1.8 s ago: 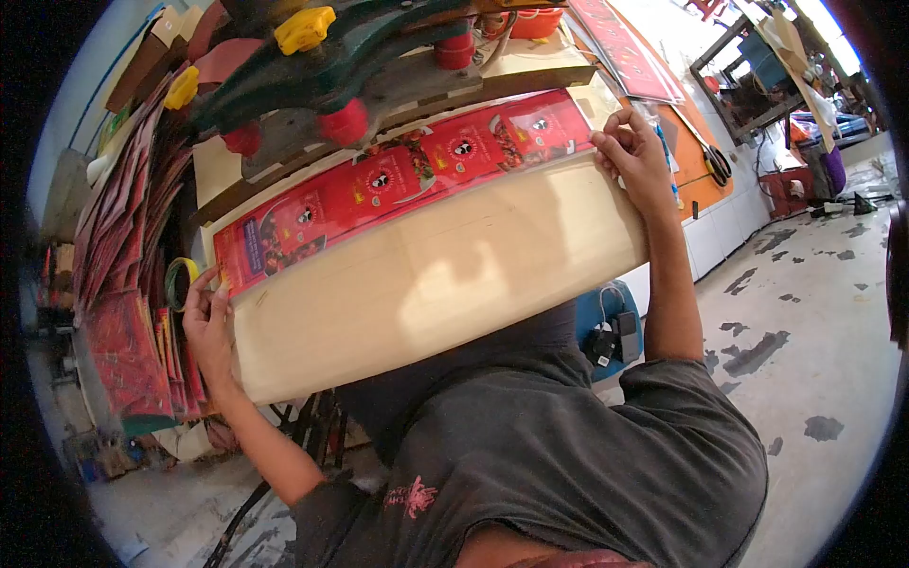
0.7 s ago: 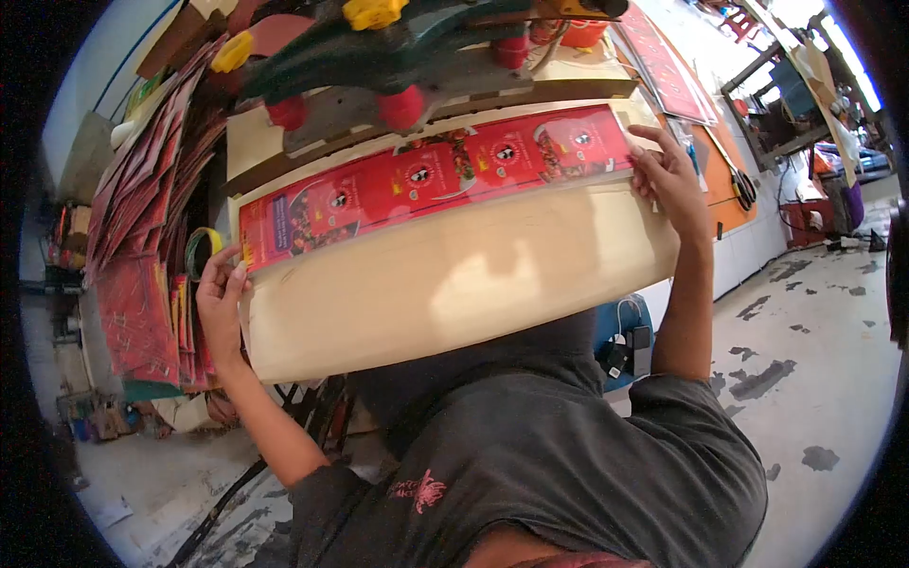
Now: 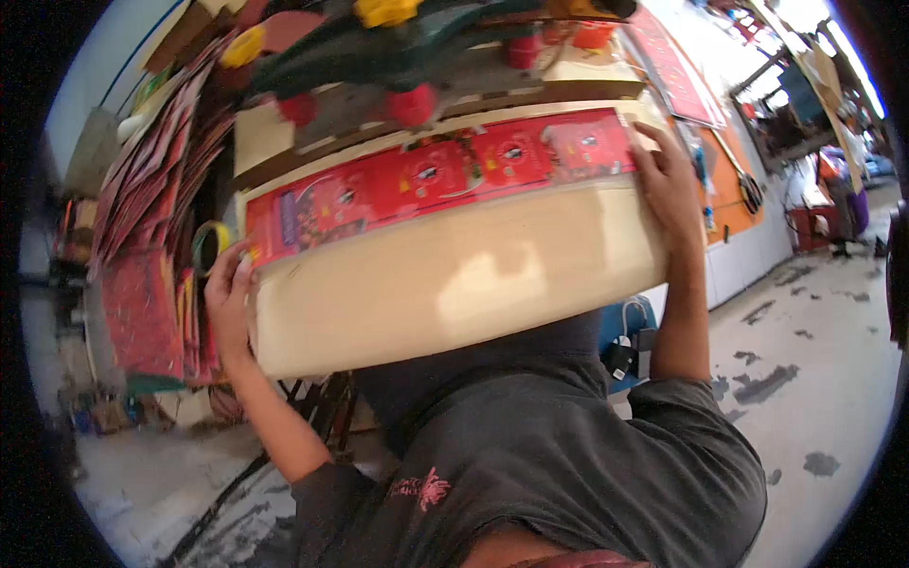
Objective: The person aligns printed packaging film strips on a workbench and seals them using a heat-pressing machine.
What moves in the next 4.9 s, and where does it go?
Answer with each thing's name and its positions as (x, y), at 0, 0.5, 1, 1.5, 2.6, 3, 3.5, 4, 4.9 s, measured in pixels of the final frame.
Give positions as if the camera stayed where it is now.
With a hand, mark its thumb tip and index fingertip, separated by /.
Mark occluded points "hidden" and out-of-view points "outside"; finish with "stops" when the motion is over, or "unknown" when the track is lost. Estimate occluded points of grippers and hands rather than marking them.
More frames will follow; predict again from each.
left hand: (245, 260)/(246, 242) (245, 258)/(235, 241) (244, 257)/(228, 234) (245, 255)/(242, 231) (257, 242)/(250, 221) (262, 231)/(255, 217) (256, 227)/(241, 214) (264, 228)/(252, 213) (263, 228)/(255, 218)

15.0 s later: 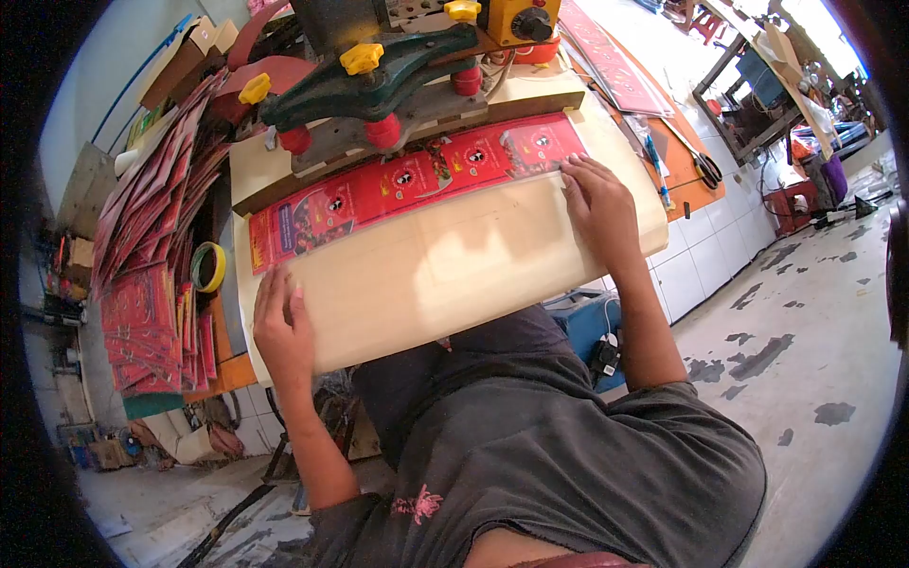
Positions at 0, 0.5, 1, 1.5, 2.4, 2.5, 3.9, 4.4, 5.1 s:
red printed packaging strip in clear film: (409, 179) (410, 176) (408, 176) (408, 174) (402, 176) (405, 181) (406, 205) (410, 214) (408, 219)
left hand: (293, 290)/(278, 266) (287, 253)/(274, 229) (277, 255)/(260, 234) (258, 250)/(249, 237) (247, 259)/(245, 243) (243, 260)/(242, 245) (213, 269)/(224, 264) stops
right hand: (570, 176)/(571, 164) (551, 149)/(547, 133) (557, 143)/(555, 126) (571, 133)/(571, 118) (577, 135)/(577, 119) (581, 133)/(578, 117) (596, 120)/(590, 127) (604, 123)/(599, 137) (600, 124)/(595, 140)

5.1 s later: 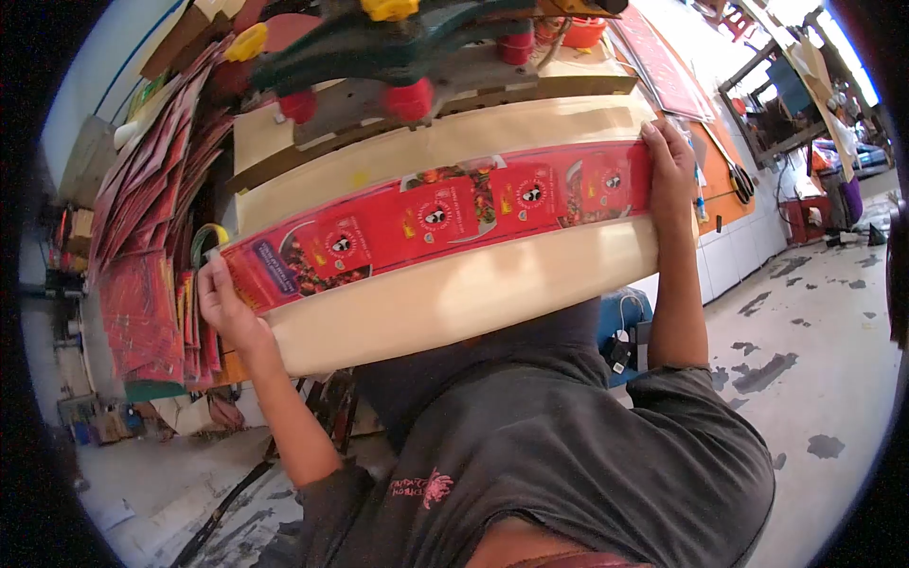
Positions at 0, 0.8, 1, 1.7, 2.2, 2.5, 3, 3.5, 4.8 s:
red printed packaging strip in clear film: (439, 216) (406, 253) (404, 275) (401, 260) (445, 226) (444, 233) (305, 287) (288, 283) (301, 286)
left hand: (211, 260)/(223, 261) (197, 293)/(201, 284) (193, 299)/(197, 282) (185, 284)/(186, 268) (189, 301)/(194, 288) (166, 325)/(170, 314) (140, 381)/(141, 371) (144, 376)/(146, 365) (162, 376)/(166, 364)
right hand: (650, 128)/(643, 143) (232, 285)/(202, 262) (193, 297)/(188, 268) (171, 222)/(185, 203) (144, 282)/(168, 268) (234, 257)/(282, 237) (761, 95)/(766, 93) (764, 84)/(753, 89) (532, 218)/(536, 192)

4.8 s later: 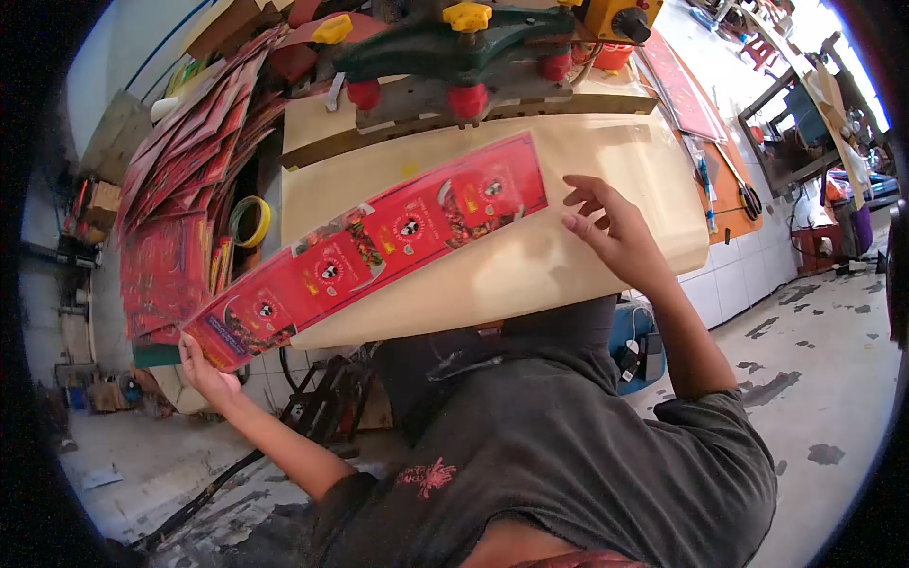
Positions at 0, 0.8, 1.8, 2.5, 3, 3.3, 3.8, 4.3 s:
red printed packaging strip in clear film: (337, 267) (480, 226) (595, 200) (688, 184) (520, 297) (405, 278) (402, 260) (451, 246)
left hand: (184, 338)/(189, 328) (268, 300)/(281, 286) (338, 275)/(358, 262) (413, 307)/(424, 290) (453, 327)/(461, 266) (318, 289)/(314, 259) (316, 275)/(318, 250) (254, 298)/(255, 282)
right hand: (570, 211)/(572, 190) (674, 183)/(653, 194) (596, 238)/(576, 254) (701, 211)/(690, 176) (563, 282)/(552, 265) (644, 234)/(617, 216) (637, 213)/(613, 206) (663, 183)/(637, 170)

